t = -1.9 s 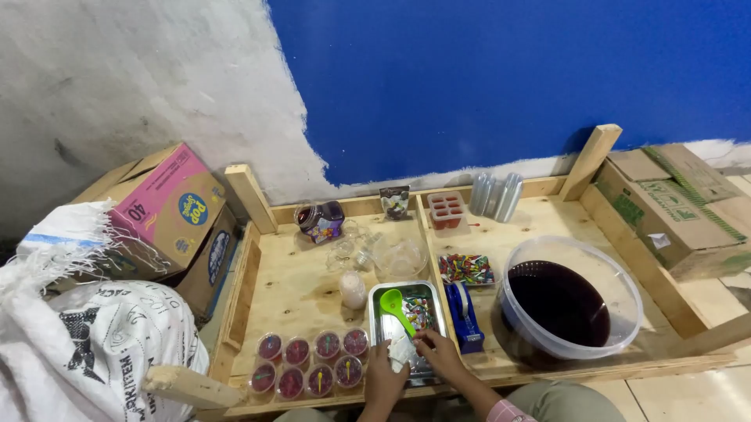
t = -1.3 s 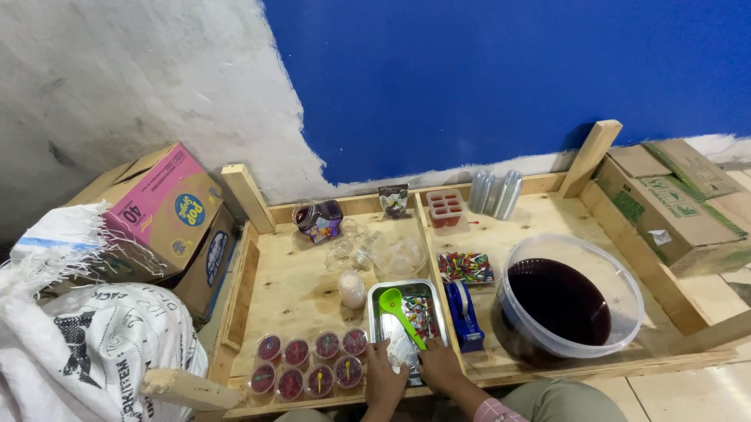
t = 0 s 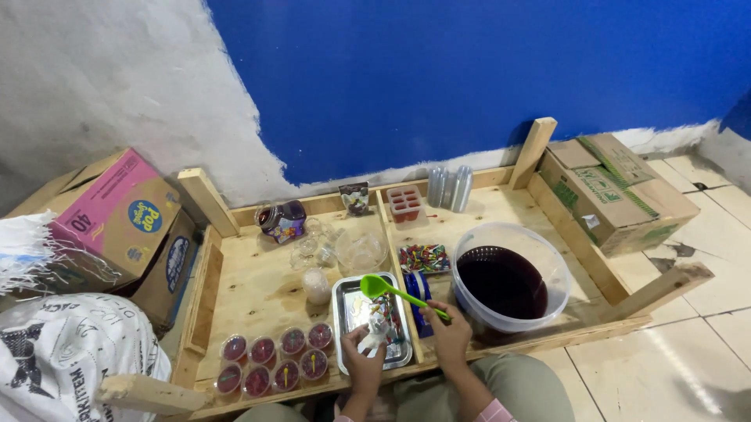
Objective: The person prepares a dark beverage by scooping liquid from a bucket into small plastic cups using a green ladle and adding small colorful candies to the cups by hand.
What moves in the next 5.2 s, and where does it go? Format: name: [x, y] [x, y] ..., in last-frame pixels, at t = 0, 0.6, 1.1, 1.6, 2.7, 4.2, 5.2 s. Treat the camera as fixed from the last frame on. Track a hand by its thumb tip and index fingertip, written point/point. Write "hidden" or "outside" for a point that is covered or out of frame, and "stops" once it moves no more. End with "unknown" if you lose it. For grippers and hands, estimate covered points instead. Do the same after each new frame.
green plastic ladle: [397, 293] [507, 266] [487, 270] [495, 289] [504, 300] [485, 272] [496, 295]
small clear plastic cup: [374, 334] [432, 318] [433, 319] [437, 317] [437, 315] [438, 317] [441, 312]
left hand: [385, 347]/[361, 333] [449, 338]/[423, 300] [443, 336]/[431, 303] [446, 335]/[434, 301] [446, 334]/[432, 299] [447, 337]/[435, 301] [458, 329]/[434, 298]
right hand: [426, 312]/[429, 302] [529, 290]/[532, 279] [497, 286]/[490, 279] [495, 290]/[502, 293] [504, 295]/[506, 299] [498, 274]/[495, 268] [507, 272]/[504, 283]

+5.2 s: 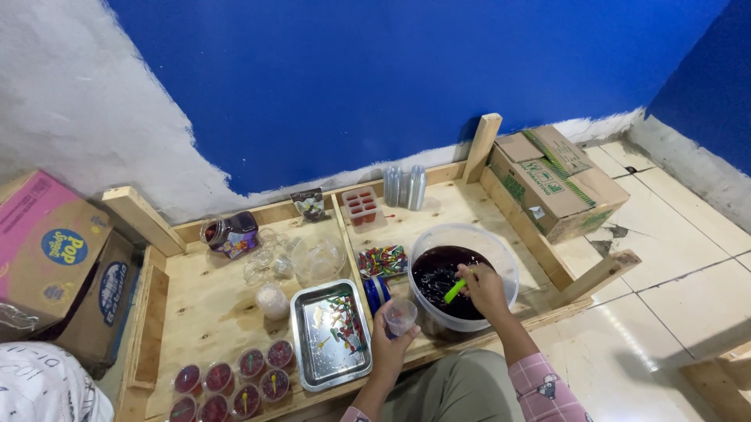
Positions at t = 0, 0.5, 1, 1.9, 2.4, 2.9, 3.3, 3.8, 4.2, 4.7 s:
green plastic ladle: [453, 292] [470, 281] [468, 273] [382, 293] [357, 298] [363, 299] [402, 288] [468, 281] [461, 288] [475, 275]
small clear plastic cup: [400, 315] [398, 309] [394, 305] [345, 306] [329, 309] [336, 310] [356, 308] [374, 310] [381, 312] [371, 311]
left hand: [417, 332]/[393, 302] [414, 326]/[389, 293] [410, 322]/[387, 288] [363, 321]/[335, 289] [349, 321]/[320, 291] [355, 321]/[328, 293] [372, 323]/[348, 291] [389, 327]/[370, 295] [395, 327]/[377, 298] [387, 326]/[366, 297]
right hand: [461, 269]/[460, 279] [504, 262]/[496, 272] [541, 260]/[520, 268] [441, 289]/[430, 295] [397, 322]/[392, 318] [413, 315]/[406, 310] [475, 286]/[457, 282] [481, 284]/[480, 279] [501, 285]/[492, 285] [528, 282]/[514, 282]

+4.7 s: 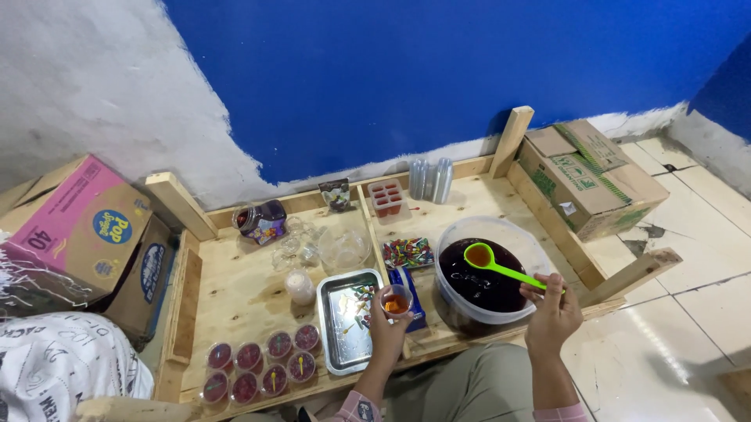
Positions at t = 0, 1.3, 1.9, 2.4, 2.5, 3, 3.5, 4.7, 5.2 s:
green plastic ladle: [502, 270] [389, 299] [390, 288] [388, 297] [391, 299] [469, 272] [492, 288] [438, 291] [410, 291]
small clear plastic cup: [395, 302] [361, 301] [360, 301] [367, 303] [370, 303] [400, 302] [425, 309] [394, 301] [376, 299]
left hand: [411, 317]/[390, 288] [378, 313]/[354, 283] [379, 312]/[354, 284] [385, 313]/[360, 285] [388, 314]/[361, 284] [415, 319]/[395, 288] [440, 325]/[419, 291] [407, 321]/[390, 285] [392, 314]/[370, 283]
right hand: [558, 278]/[542, 278] [431, 321]/[425, 313] [424, 337]/[420, 329] [414, 359]/[415, 348] [418, 356]/[416, 348] [514, 301]/[505, 297] [495, 297]/[499, 293] [492, 306]/[482, 305] [443, 335]/[442, 331]

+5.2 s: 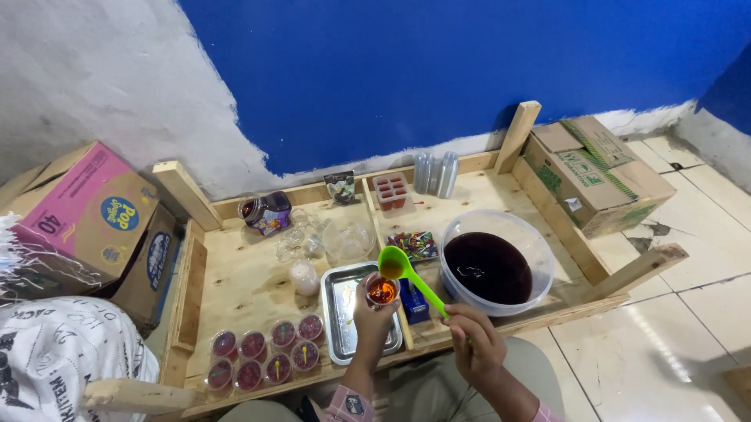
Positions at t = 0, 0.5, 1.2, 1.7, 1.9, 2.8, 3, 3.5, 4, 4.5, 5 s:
green plastic ladle: [418, 281] [391, 293] [478, 256] [495, 278] [498, 279] [416, 282] [387, 289] [336, 303] [352, 294] [346, 293] [340, 290]
small clear plastic cup: [381, 291] [374, 291] [394, 289] [420, 295] [424, 298] [389, 292] [373, 294] [343, 311] [341, 325] [349, 325] [350, 327]
left hand: [397, 305]/[376, 275] [389, 305]/[366, 276] [411, 305]/[387, 275] [437, 313]/[414, 279] [440, 316]/[419, 281] [404, 306]/[381, 278] [390, 309]/[368, 281] [364, 320]/[336, 297] [360, 332]/[333, 315] [363, 332]/[340, 315] [364, 335]/[343, 315]
right hand: [450, 326]/[449, 321] [411, 367]/[417, 349] [510, 291]/[504, 289] [505, 288]/[508, 285] [532, 284]/[525, 286] [458, 322]/[450, 320] [428, 342]/[426, 333] [395, 353]/[393, 345] [394, 295]/[389, 294] [378, 327]/[377, 315] [366, 322]/[361, 315]

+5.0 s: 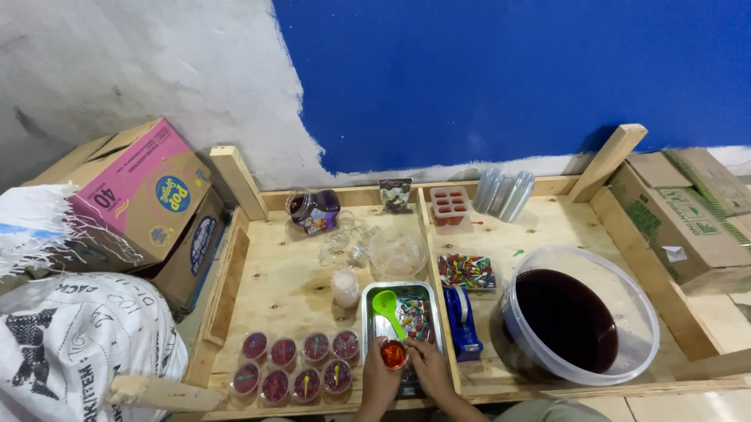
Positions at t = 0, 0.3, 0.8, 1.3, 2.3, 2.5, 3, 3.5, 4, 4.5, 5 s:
left hand: [405, 364]/[385, 338] [406, 365]/[385, 341] [401, 374]/[380, 329] [402, 307]/[390, 281] [397, 279]/[386, 259] [395, 280]/[385, 260] [394, 276]/[379, 262] [395, 256]/[383, 247] [397, 250]/[377, 242] [392, 250]/[381, 239] [391, 255]/[384, 245]
right hand: [410, 351]/[405, 342] [409, 357]/[407, 346] [413, 355]/[412, 339] [412, 304]/[412, 294] [397, 273]/[401, 261] [395, 272]/[400, 271] [397, 265]/[404, 267] [409, 253]/[412, 235] [406, 251]/[403, 231] [401, 255]/[396, 227] [407, 262]/[397, 237]

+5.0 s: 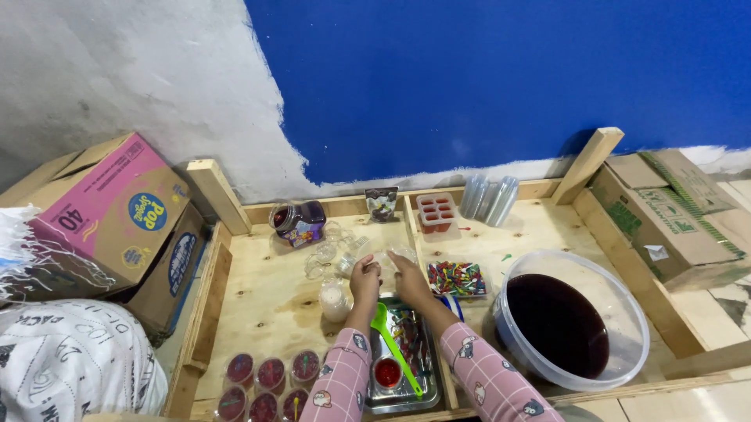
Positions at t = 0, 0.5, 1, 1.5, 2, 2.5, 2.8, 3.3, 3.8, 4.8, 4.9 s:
clear plastic cup lid: [385, 260] [383, 288] [382, 319] [380, 354] [383, 368] [386, 380] stops
left hand: [379, 268]/[371, 257] [389, 302]/[390, 292] [393, 312]/[388, 294] [373, 364]/[369, 348] [362, 387]/[373, 364] [374, 372]/[370, 365] [371, 380]/[364, 361] [373, 385]/[371, 366] [375, 384]/[372, 368] [381, 395]/[373, 366] [381, 395]/[373, 366]
right hand: [396, 274]/[384, 249] [402, 293]/[395, 282] [406, 301]/[395, 280] [407, 364]/[396, 343] [398, 377]/[395, 365] [394, 376]/[394, 372] [396, 375]/[396, 363] [399, 374]/[399, 362] [397, 372]/[397, 359] [391, 393]/[388, 356] [391, 394]/[389, 357]

